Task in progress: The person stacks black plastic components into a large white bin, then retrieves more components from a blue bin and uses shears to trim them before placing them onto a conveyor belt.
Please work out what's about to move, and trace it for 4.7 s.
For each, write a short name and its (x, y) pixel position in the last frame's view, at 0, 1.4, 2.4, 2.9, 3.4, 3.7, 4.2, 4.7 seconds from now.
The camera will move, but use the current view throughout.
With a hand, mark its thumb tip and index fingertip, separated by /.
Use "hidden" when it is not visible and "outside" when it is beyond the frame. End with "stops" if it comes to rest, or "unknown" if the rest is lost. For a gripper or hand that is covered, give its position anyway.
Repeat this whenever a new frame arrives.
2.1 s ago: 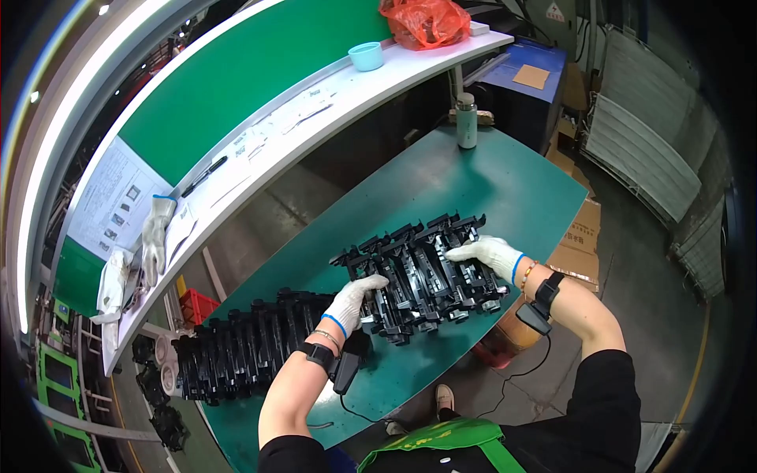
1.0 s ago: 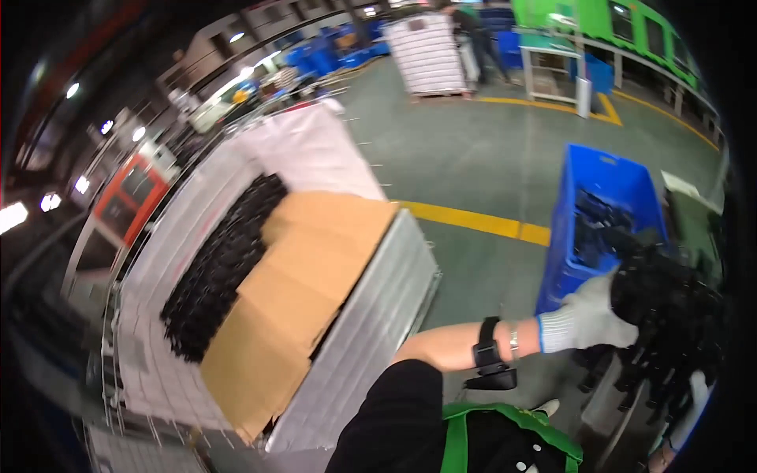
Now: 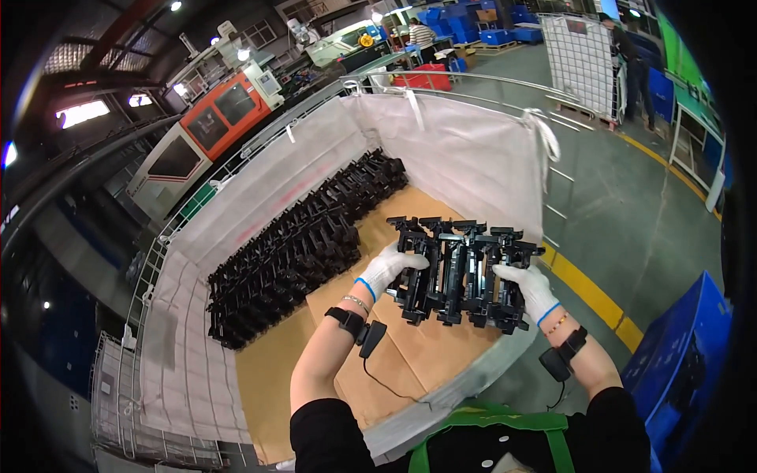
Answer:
stack of black plastic frames: (464, 272) (392, 212) (385, 196) (399, 199) (395, 206) (395, 206) (395, 206) hidden
left hand: (426, 261)/(427, 249) (368, 215)/(348, 227) (395, 247)/(407, 226) (395, 245)/(409, 232) (362, 271)/(376, 259) (365, 267)/(377, 256) (404, 255)/(401, 233) (602, 356)/(613, 332)
right hand: (498, 268)/(499, 259) (394, 191)/(410, 188) (407, 198)/(416, 186) (411, 218)/(429, 226) (424, 232)/(439, 237) (415, 225)/(431, 229) (444, 299)/(455, 302) (558, 435)/(558, 438)

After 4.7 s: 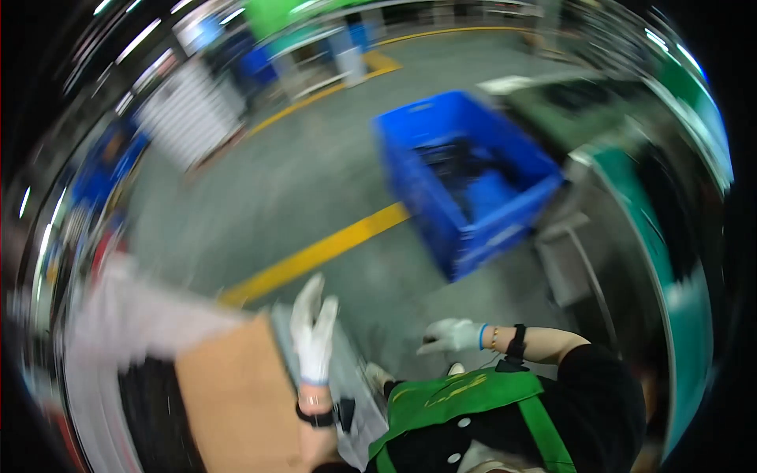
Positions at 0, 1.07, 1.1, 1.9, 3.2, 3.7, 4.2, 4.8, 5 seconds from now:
long stack of black plastic frames: hidden (684, 213) (684, 213) (681, 233) (681, 229) stops
left hand: (332, 305)/(317, 283) (603, 213)/(605, 203) (612, 209)/(614, 200) (675, 219)/(670, 200) (675, 215)/(678, 195) (671, 213)/(668, 207) (668, 199)/(668, 184) (666, 197)/(662, 187) (663, 199)/(660, 196)
right hand: (421, 351)/(429, 346) (649, 261)/(646, 269) (660, 262)/(656, 270) (687, 249)/(686, 274) (687, 247)/(684, 268) (685, 250)/(683, 265) (685, 247)/(683, 266) (687, 256)/(682, 275) (688, 254)/(682, 267)

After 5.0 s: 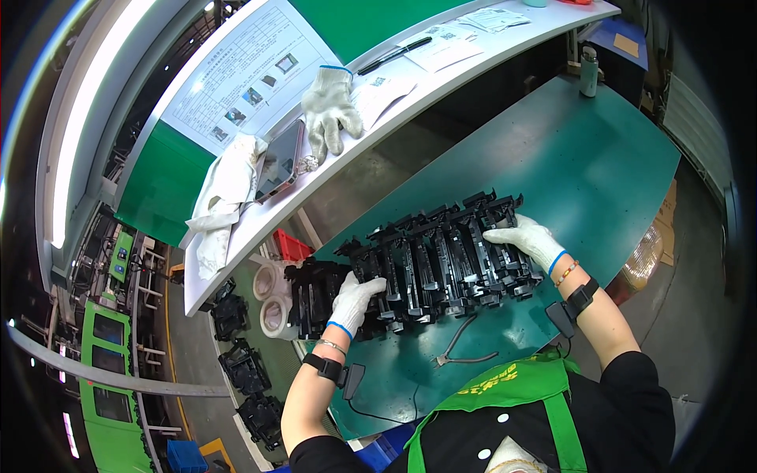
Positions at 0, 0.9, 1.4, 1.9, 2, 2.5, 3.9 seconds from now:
long stack of black plastic frames: (440, 263) (443, 260) (440, 260) (450, 252) (447, 250) (452, 252) hidden
left hand: (384, 281)/(372, 267) (378, 263)/(371, 264) (381, 262)/(387, 265) (395, 274)/(400, 276) stops
right hand: (487, 235)/(493, 227) (489, 236)/(498, 229) (483, 241)/(499, 234) (486, 221)/(496, 217) (484, 221)/(497, 212) (507, 225)/(510, 195) unknown

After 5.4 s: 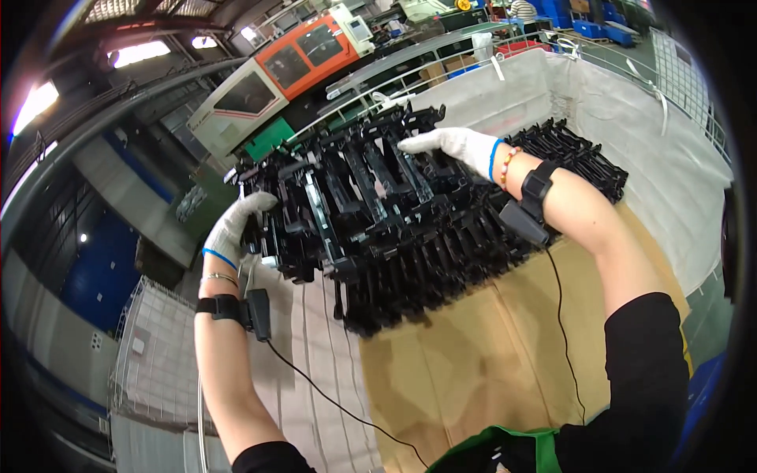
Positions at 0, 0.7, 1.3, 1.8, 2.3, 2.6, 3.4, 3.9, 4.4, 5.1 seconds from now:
long stack of black plastic frames: (349, 195) (368, 212) (363, 212) (365, 206) (357, 212) (360, 209) (371, 205) (373, 189) stops
left hand: (267, 195)/(274, 195) (316, 209)/(318, 212) (318, 200)/(297, 201) (371, 211)/(355, 186) (394, 229)/(397, 202) (395, 228)/(407, 206) (407, 241)/(411, 213) outside unknown
right hand: (403, 144)/(397, 151) (384, 171)/(391, 171) (383, 167)/(407, 166) (383, 165)/(403, 161) (382, 168)/(401, 170) (382, 162)/(402, 167) (432, 177)/(436, 172) (519, 303)/(521, 283) (628, 392)/(631, 383) unknown

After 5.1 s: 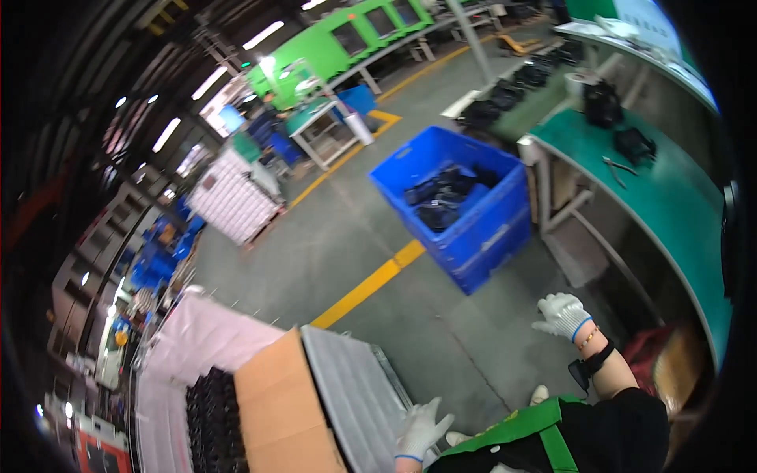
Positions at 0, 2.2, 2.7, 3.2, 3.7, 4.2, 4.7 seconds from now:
small stack of black plastic frames: (603, 104) hidden (601, 101) (595, 102) (592, 96) stops
black plastic frame: (479, 115) (479, 115) (479, 115) (479, 115) (479, 115) (497, 69) (496, 72)
left hand: (448, 411)/(431, 398) (518, 284)/(512, 299) (509, 303)/(504, 307) (520, 274)/(512, 278) (495, 156)/(492, 155) (507, 121)/(506, 112) (502, 110)/(498, 107)
right hand: (534, 328)/(546, 313) (618, 111)/(620, 99) (593, 140)/(605, 125) (593, 130)/(600, 127) (600, 132)/(613, 121) (600, 131)/(616, 126) (601, 130)/(619, 123)

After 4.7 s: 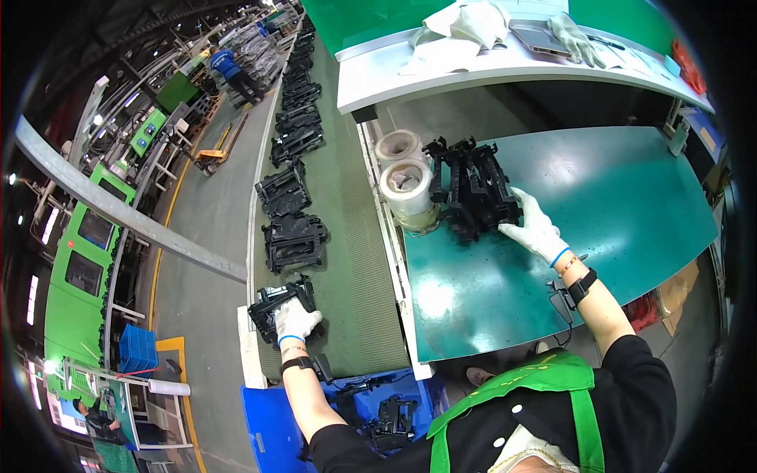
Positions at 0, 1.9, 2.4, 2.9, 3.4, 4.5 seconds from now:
small stack of black plastic frames: (473, 189) (520, 178) stops
black plastic frame: (282, 307) (574, 270) (566, 273) (569, 274) (570, 270) (574, 215)
metal cutting shears: (556, 296) (615, 227) (607, 268) (615, 225) (602, 223) (629, 229)
left hand: (314, 312)/(300, 307) (540, 266)/(518, 253) (547, 270)/(535, 249) (544, 265)/(543, 238) (544, 262)/(552, 236) (550, 225)/(547, 226)
right hand: (506, 227)/(517, 187) (609, 244)/(610, 232) (606, 276)/(610, 261) (615, 242)/(608, 228) (610, 229)/(590, 219) (615, 238)/(624, 214)

